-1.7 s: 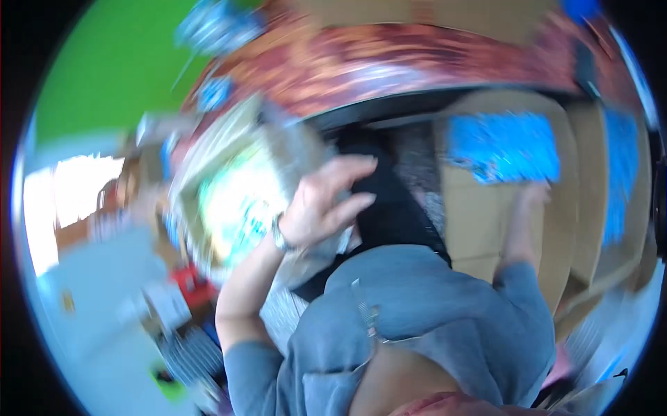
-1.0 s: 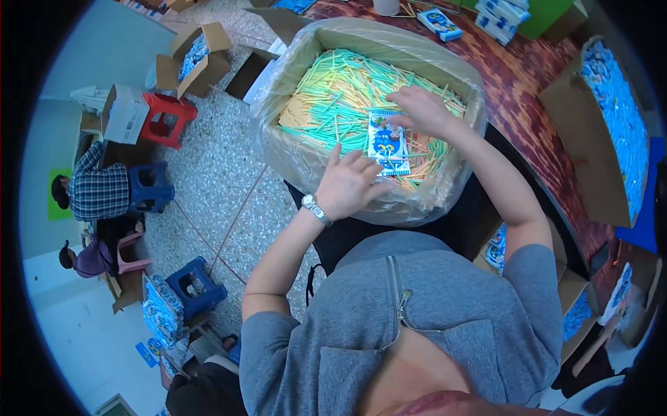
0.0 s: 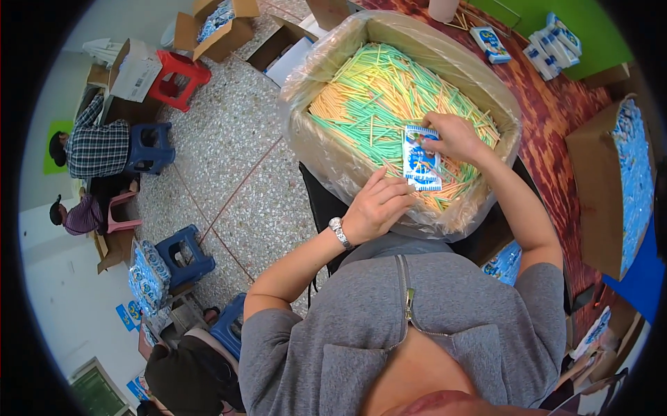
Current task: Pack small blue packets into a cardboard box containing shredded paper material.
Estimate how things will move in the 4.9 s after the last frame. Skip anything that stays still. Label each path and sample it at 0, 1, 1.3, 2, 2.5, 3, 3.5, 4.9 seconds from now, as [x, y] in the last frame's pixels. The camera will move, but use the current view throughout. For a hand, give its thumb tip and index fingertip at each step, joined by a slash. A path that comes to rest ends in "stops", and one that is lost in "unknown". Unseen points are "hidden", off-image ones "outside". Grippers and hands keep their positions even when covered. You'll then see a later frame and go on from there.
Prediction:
stack of empty blue packets: [421, 158] [421, 172] stops
blue and white packet: [421, 156] [429, 162] [433, 152] [380, 117] [318, 122] [323, 111] [348, 89] [333, 94]
left hand: [405, 209]/[414, 199] [409, 168]/[407, 153] [426, 150]/[417, 141] [388, 135]/[374, 138] [329, 128]/[322, 132] [328, 124]/[320, 123] [351, 105]/[337, 102] [337, 97]/[327, 90]
right hand: [426, 144]/[428, 124] [454, 147]/[449, 136] [452, 132]/[454, 126] [392, 97]/[383, 99] [355, 80]/[358, 72] [363, 72]/[362, 69] [380, 58]/[385, 68] [375, 91]/[367, 79]

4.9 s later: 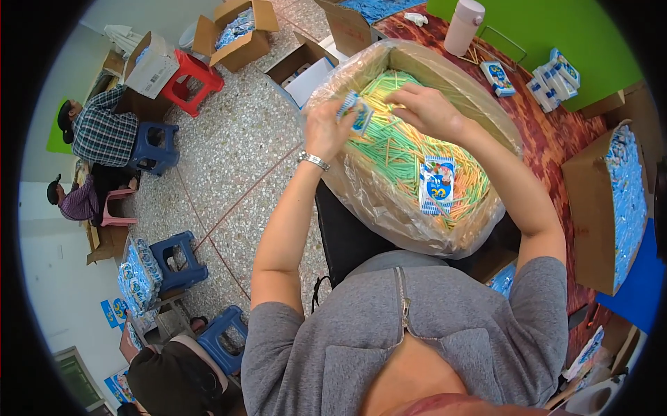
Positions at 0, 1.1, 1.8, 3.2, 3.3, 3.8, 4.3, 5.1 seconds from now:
blue and white packet: [355, 112] [328, 115] stops
blue and white packet: [437, 184] [424, 159] [449, 137] [406, 140] [407, 139] [406, 140] [407, 141] [399, 134]
left hand: [358, 116]/[349, 108] [424, 167]/[413, 165] [430, 170]/[416, 159] [404, 152]/[389, 150] [405, 152]/[389, 151] [405, 152]/[387, 153] [405, 151]/[387, 151] [401, 146]/[383, 149]
right hand: [396, 113]/[389, 101] [435, 141]/[437, 139] [452, 117]/[439, 104] [376, 89]/[372, 87] [378, 89]/[373, 88] [377, 90]/[369, 89] [380, 92]/[374, 92] [381, 94]/[388, 82]

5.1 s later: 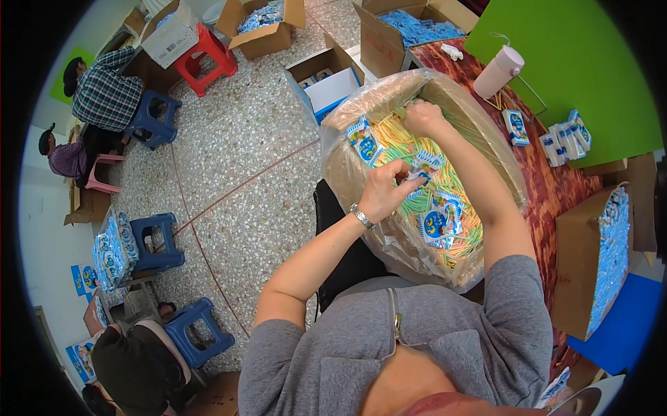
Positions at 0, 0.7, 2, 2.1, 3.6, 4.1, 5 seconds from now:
blue and white packet: [424, 170] [410, 151] [389, 147] [387, 146] [366, 142] stops
blue and white packet: hidden hidden hidden hidden [437, 190] [419, 170] [415, 162]
bunch of pastel candy sticks: [410, 105] [446, 116] hidden hidden hidden hidden hidden
left hand: [422, 181]/[404, 181] [409, 164]/[393, 158] [388, 156]/[377, 151] [383, 153]/[372, 148] [431, 202]/[420, 194] [421, 183]/[399, 183] [418, 175]/[398, 177]
right hand: [405, 121]/[413, 110] [449, 128]/[456, 136] [404, 150]/[399, 129] [405, 149]/[401, 129] [439, 185]/[443, 175] [419, 109]/[419, 107] [434, 112]/[439, 115]

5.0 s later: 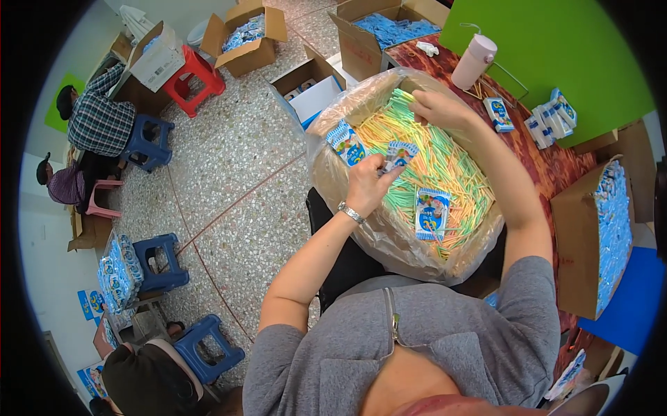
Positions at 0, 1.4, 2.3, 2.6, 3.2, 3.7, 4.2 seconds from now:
blue and white packet: [398, 157] [384, 145] [348, 142] [353, 142] [347, 143] stops
blue and white packet: [431, 213] [431, 213] [431, 213] [432, 210] [437, 185] [413, 160] [409, 161]
bunch of pastel candy sticks: [404, 100] [390, 136] hidden hidden hidden hidden hidden
left hand: [402, 170]/[383, 174] [388, 162]/[377, 151] [378, 177]/[367, 167] [389, 175]/[381, 164] [425, 187]/[413, 190] [410, 175]/[397, 177] [408, 176]/[393, 178]
right hand: [413, 107]/[418, 110] [409, 137]/[393, 109] [385, 142]/[382, 131] [435, 199]/[442, 189] [433, 170]/[434, 168] [424, 137]/[414, 132] [408, 109]/[408, 109]

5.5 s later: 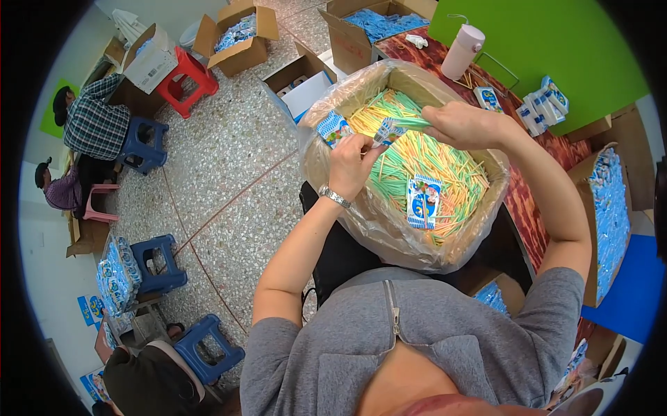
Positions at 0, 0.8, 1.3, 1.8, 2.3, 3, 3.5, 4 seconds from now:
blue and white packet: [386, 135] [384, 138] [387, 138] [384, 141] [346, 139] stops
blue and white packet: [422, 202] [422, 202] [422, 202] [422, 202] [422, 202] [423, 200] [436, 180] [407, 159]
bunch of pastel candy sticks: [413, 122] [402, 128] [399, 132] hidden hidden hidden hidden hidden
left hand: [382, 150]/[371, 149] [381, 152]/[369, 149] [382, 150]/[371, 146] [375, 154]/[373, 146] [380, 173]/[367, 168] [406, 181]/[396, 173] [425, 186]/[414, 187] [406, 176]/[388, 177]
right hand: [427, 130]/[438, 124] [419, 134]/[429, 124] [415, 140]/[422, 125] [384, 136]/[385, 121] [357, 133]/[355, 114] [441, 185]/[442, 180] [438, 170]/[441, 164] [419, 122]/[411, 117]

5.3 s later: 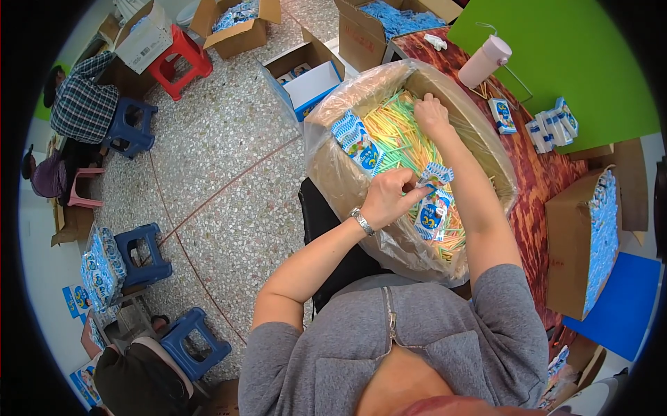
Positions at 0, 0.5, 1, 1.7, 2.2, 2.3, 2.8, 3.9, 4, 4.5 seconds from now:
blue and white packet: [435, 180] [432, 178] [425, 134] [429, 158] [428, 156] [428, 158] [423, 159] [366, 146] [364, 151] [368, 153]
bunch of pastel candy sticks: hidden hidden [429, 172] [468, 148] [445, 153] [444, 155] [436, 157] hidden hidden hidden
left hand: [428, 193]/[410, 189] [425, 190]/[410, 187] [419, 128]/[424, 128] [420, 167]/[404, 164] [419, 166]/[404, 161] [418, 166]/[404, 161] [414, 166]/[402, 162] [398, 186]/[388, 176] [394, 184]/[379, 175] [426, 198]/[415, 190]
right hand: [420, 111]/[421, 108] [426, 107]/[427, 105] [430, 163]/[422, 171] [467, 159]/[452, 140] [451, 160]/[432, 132] [453, 162]/[431, 133] [452, 166]/[429, 139] [374, 143]/[373, 116] [401, 151]/[400, 132] [442, 196]/[441, 186]

